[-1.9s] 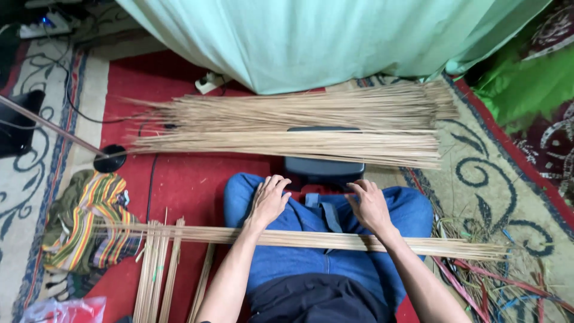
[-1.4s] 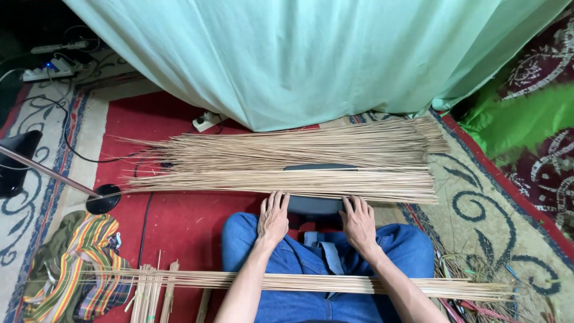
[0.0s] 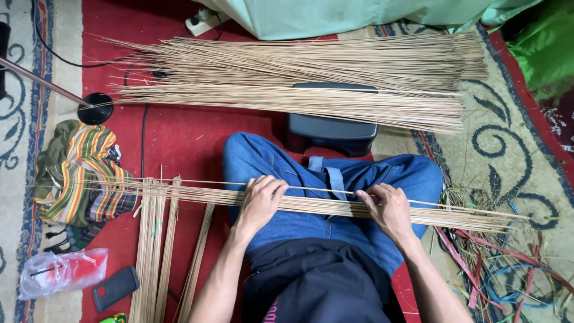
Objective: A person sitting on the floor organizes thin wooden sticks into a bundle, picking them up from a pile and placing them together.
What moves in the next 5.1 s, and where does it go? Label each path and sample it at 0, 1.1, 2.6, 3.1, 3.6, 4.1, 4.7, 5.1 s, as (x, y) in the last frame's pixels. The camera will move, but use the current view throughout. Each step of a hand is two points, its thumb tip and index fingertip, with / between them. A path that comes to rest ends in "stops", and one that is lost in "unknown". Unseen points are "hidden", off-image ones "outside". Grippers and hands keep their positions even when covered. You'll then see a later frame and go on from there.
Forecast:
thin wooden stick: (318, 189) (320, 199) (319, 197) (319, 197) (319, 200) (334, 212) (331, 213) (340, 220)
left hand: (287, 187)/(287, 188) (291, 192)/(287, 196) (288, 199)/(280, 197) (269, 196)/(260, 199) (278, 199)/(264, 197) (337, 213)/(333, 211) (313, 210)/(315, 211) (330, 221)/(330, 220)
right hand: (358, 194)/(367, 199) (351, 206)/(362, 207) (368, 206)/(382, 214) (380, 208)/(393, 215) (376, 210)/(388, 216) (347, 215)/(352, 216) (358, 219)/(358, 216) (349, 221)/(349, 220)

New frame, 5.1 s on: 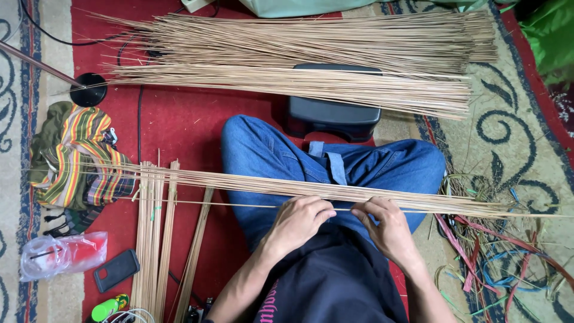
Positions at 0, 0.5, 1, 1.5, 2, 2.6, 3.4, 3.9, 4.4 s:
thin wooden stick: (343, 210) (341, 206) (338, 200) (336, 198) hidden hidden hidden hidden hidden
thin wooden stick: hidden hidden hidden hidden hidden hidden (310, 112) (311, 129) (319, 163)
left hand: (332, 212)/(332, 210) (325, 206)/(327, 205) (333, 203)/(336, 201) (316, 201)/(314, 192) (310, 190)/(309, 188) (305, 147)/(307, 129) (290, 136)/(305, 112) (303, 130)/(292, 128) (319, 165)/(310, 165)
right hand: (351, 211)/(352, 210) (363, 212)/(361, 209) (349, 203)/(346, 199) (374, 206)/(371, 206) (366, 200)/(367, 195) (354, 153)/(355, 141) (352, 125)/(355, 120) (371, 141)/(375, 139) (341, 168)/(344, 167)

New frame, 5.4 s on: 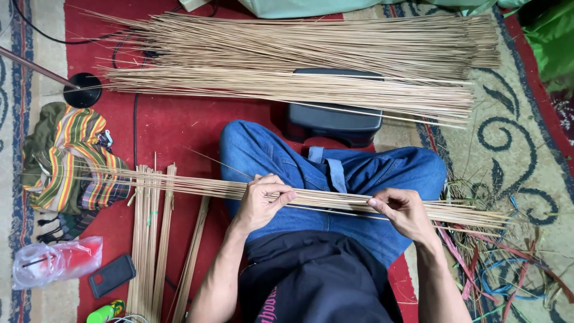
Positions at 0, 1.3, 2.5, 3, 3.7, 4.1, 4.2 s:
left hand: (297, 194)/(295, 198) (269, 184)/(259, 186) (325, 202)/(311, 197) (312, 192)/(300, 195) (322, 200)/(309, 201) (319, 202)/(306, 203) (315, 200)/(302, 202)
right hand: (370, 204)/(374, 208) (394, 199)/(407, 205) (374, 205)/(385, 208) (370, 195)/(382, 202) (359, 198)/(373, 202) stops

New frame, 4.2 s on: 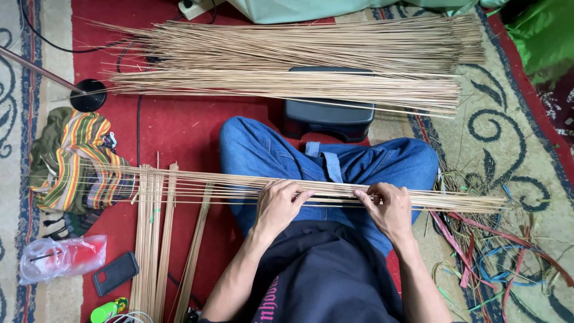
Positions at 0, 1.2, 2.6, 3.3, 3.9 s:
small bundle of thin wooden sticks: (296, 190) (301, 185) (297, 187) (297, 187) (295, 178)
thin wooden stick: (294, 99) (294, 99) (307, 120) (307, 160) hidden
left hand: (312, 193)/(301, 195) (299, 202)/(296, 179) (305, 126)/(295, 123) (300, 167)/(297, 163) (296, 174)/(290, 171)
right hand: (355, 191)/(368, 195) (342, 205)/(350, 183) (364, 131)/(369, 136) (342, 176)/(350, 176) (339, 180)/(345, 179)

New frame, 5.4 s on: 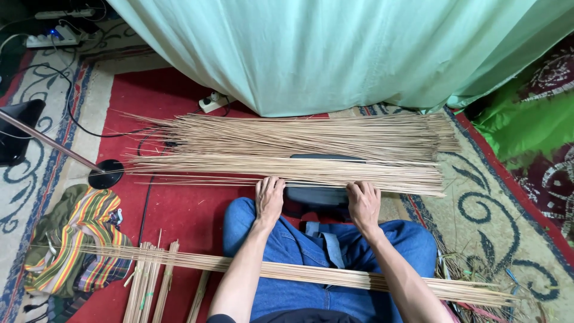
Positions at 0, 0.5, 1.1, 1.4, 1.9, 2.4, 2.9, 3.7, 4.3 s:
small bundle of thin wooden sticks: (300, 273) (300, 273) (300, 273) (300, 273) (300, 273) (300, 273) (296, 241) (294, 238) (294, 236)
thin wooden stick: (309, 186) (319, 213) (311, 227) (311, 225) (312, 224) (312, 226) hidden hidden hidden
left hand: (285, 185)/(284, 183) (309, 211)/(308, 209) (281, 221)/(274, 226) (281, 218)/(275, 226) (276, 217)/(266, 217) (264, 219)/(256, 225) (308, 229)/(295, 225) (289, 227)/(281, 227) (279, 229)/(276, 224)
right hand: (346, 190)/(347, 188) (336, 216)/(341, 217) (344, 235)/(353, 240) (348, 236)/(355, 241) (357, 232)/(363, 235) (372, 235)/(378, 238) (349, 234)/(356, 236) (349, 236)/(357, 238) (345, 237)/(352, 235)

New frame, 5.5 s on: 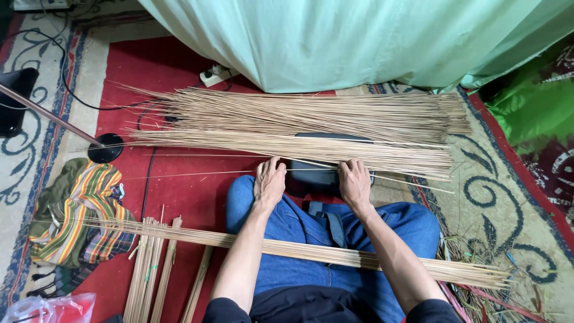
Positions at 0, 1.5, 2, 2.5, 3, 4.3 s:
thin wooden stick: (300, 170) (310, 186) (319, 227) (324, 235) (326, 236) (329, 237)
left hand: (285, 172)/(283, 169) (300, 187)/(295, 186) (307, 227)/(302, 230) (308, 232)/(305, 236) (300, 228)/(294, 234) (311, 237)/(302, 231)
right hand: (338, 171)/(340, 169) (352, 200)/(364, 197) (342, 234)/(353, 242) (349, 242)/(357, 251) (355, 241)/(365, 253) (339, 240)/(349, 245)

